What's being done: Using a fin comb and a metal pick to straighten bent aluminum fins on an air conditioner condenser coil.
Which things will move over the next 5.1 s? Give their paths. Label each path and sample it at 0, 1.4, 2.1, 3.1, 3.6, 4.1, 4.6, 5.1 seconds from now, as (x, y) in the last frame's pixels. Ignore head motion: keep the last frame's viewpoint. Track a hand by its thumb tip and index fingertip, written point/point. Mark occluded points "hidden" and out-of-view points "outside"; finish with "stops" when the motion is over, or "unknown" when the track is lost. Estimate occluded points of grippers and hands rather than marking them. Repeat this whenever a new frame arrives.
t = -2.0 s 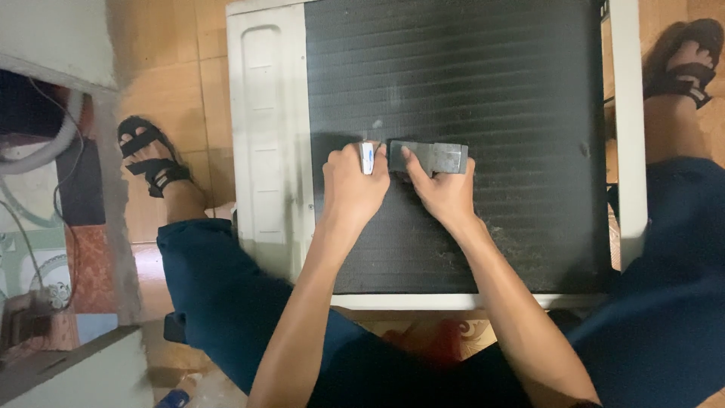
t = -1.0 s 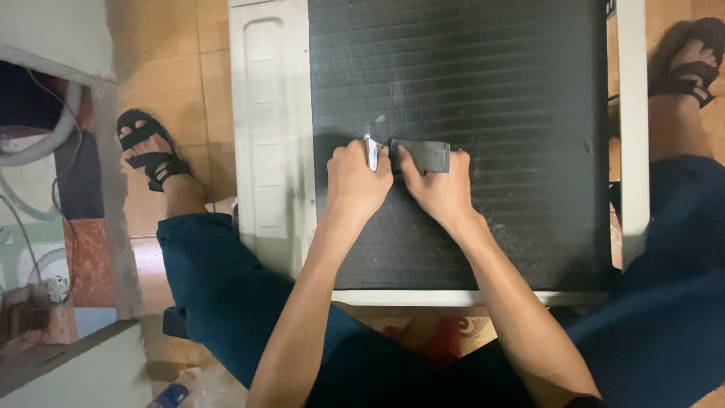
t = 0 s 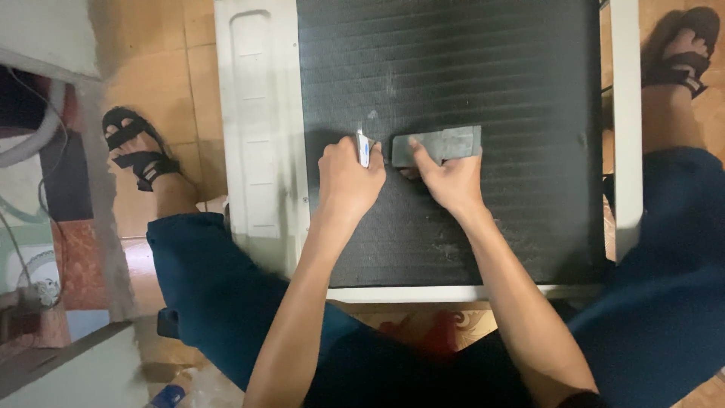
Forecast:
gray metal fin comb: (437, 145) (426, 151) (445, 142) (429, 148) (423, 148) (405, 153) (414, 150) (425, 154)
right hand: (411, 144)/(415, 149) (400, 150)/(404, 172) (417, 143)/(420, 145) (406, 137)/(420, 169) (403, 134)/(421, 175) (390, 144)/(407, 176) (398, 145)/(410, 174) (399, 149)/(404, 175)

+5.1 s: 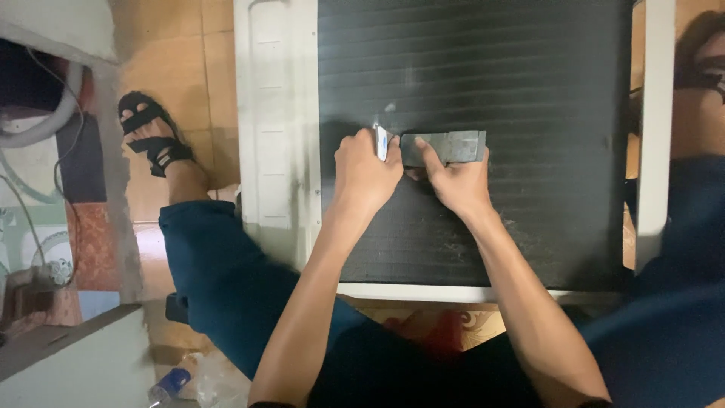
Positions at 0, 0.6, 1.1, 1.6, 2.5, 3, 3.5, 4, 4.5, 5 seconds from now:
gray metal fin comb: (444, 147) (447, 143) (446, 142) (449, 143) (434, 139) (447, 145) (478, 133) (455, 140) (450, 141) (441, 144)
right hand: (418, 142)/(421, 168) (419, 138)/(433, 169) (423, 131)/(437, 170) (426, 135)/(438, 166) (416, 135)/(433, 169) (416, 145)/(420, 167) (452, 130)/(454, 135) (430, 141)/(432, 136) (428, 133)/(433, 153) (422, 132)/(440, 170)

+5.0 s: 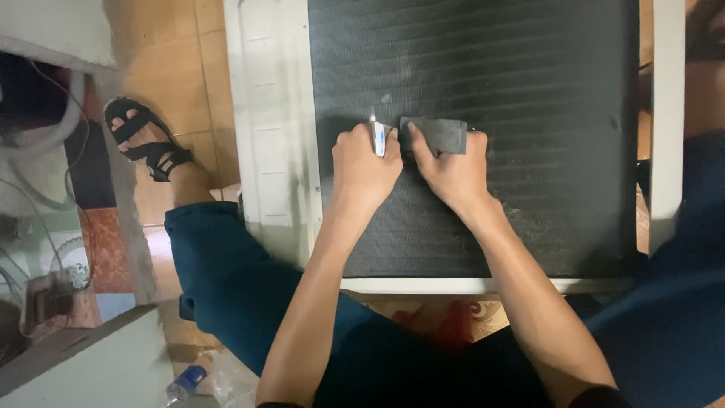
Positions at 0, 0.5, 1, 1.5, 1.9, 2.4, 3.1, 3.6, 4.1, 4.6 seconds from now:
gray metal fin comb: (436, 134) (436, 134) (448, 133) (442, 134) (432, 131) (443, 132) (479, 114) (458, 127) (448, 129) (435, 129)
right hand: (416, 122)/(436, 160) (416, 123)/(430, 160) (412, 132)/(420, 139) (421, 127)/(432, 155) (413, 123)/(435, 157) (422, 132)/(417, 155) (450, 113)/(454, 115) (430, 133)/(436, 119) (423, 122)/(435, 143) (415, 120)/(433, 153)

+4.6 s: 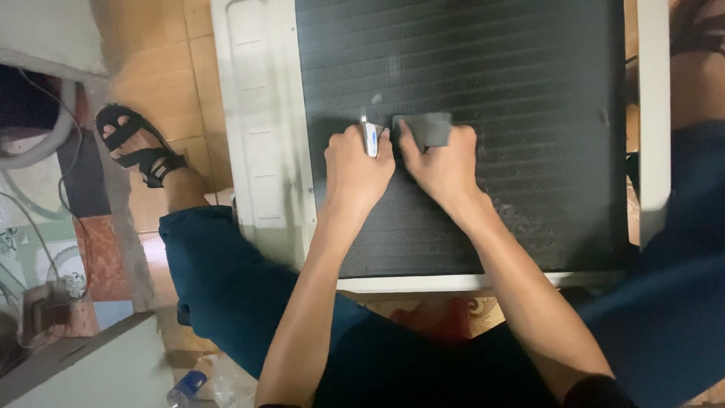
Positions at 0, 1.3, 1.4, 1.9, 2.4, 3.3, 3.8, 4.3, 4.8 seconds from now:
gray metal fin comb: (425, 128) (434, 135) (437, 135) (440, 132) (438, 130) (409, 126) (429, 134) (433, 138) (432, 139)
right hand: (405, 120)/(424, 152) (405, 135)/(406, 145) (409, 134)/(405, 144) (418, 130)/(420, 126) (412, 121)/(421, 145) (397, 124)/(412, 154) (406, 135)/(421, 163) (406, 140)/(405, 152) (407, 141)/(404, 155)

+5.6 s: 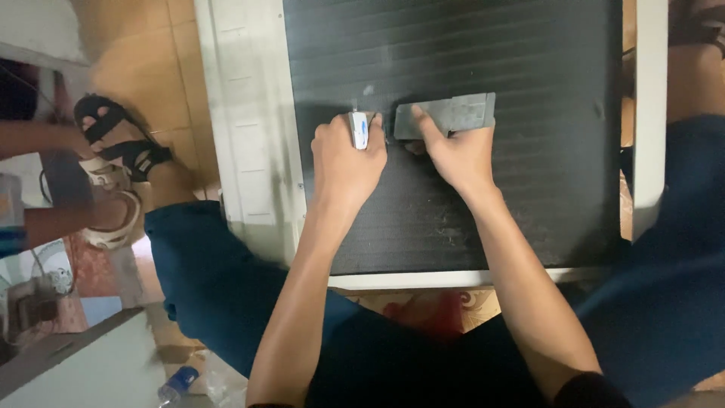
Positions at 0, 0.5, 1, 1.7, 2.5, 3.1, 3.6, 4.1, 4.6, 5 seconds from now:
gray metal fin comb: (445, 116) (435, 117) (432, 116) (398, 115) (425, 123) (438, 126) (443, 122) (435, 121) (425, 121) (408, 122)
right hand: (420, 114)/(426, 116) (412, 108)/(420, 130) (410, 105)/(421, 136) (384, 110)/(403, 141) (402, 127)/(400, 144) (408, 126)/(403, 141) (416, 118)/(417, 116) (411, 111)/(420, 140) (405, 103)/(423, 149) (393, 120)/(410, 147)

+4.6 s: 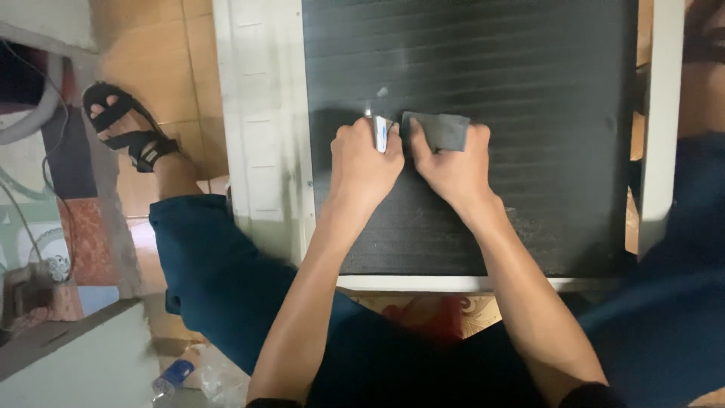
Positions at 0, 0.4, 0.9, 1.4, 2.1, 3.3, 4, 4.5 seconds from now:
gray metal fin comb: (438, 130) (420, 131) (441, 132) (464, 128) (447, 133) stops
left hand: (385, 128)/(383, 148) (389, 129)/(385, 150) (391, 128)/(386, 151) (386, 125)/(384, 148) (383, 124)/(384, 148) (386, 127)/(384, 150) (385, 130)/(383, 146) (387, 116)/(389, 133)
right hand: (419, 112)/(435, 157) (407, 128)/(422, 155) (415, 130)/(413, 154) (438, 125)/(442, 130) (423, 122)/(435, 157) (428, 133)/(425, 148) (425, 125)/(428, 151) (429, 121)/(435, 153)

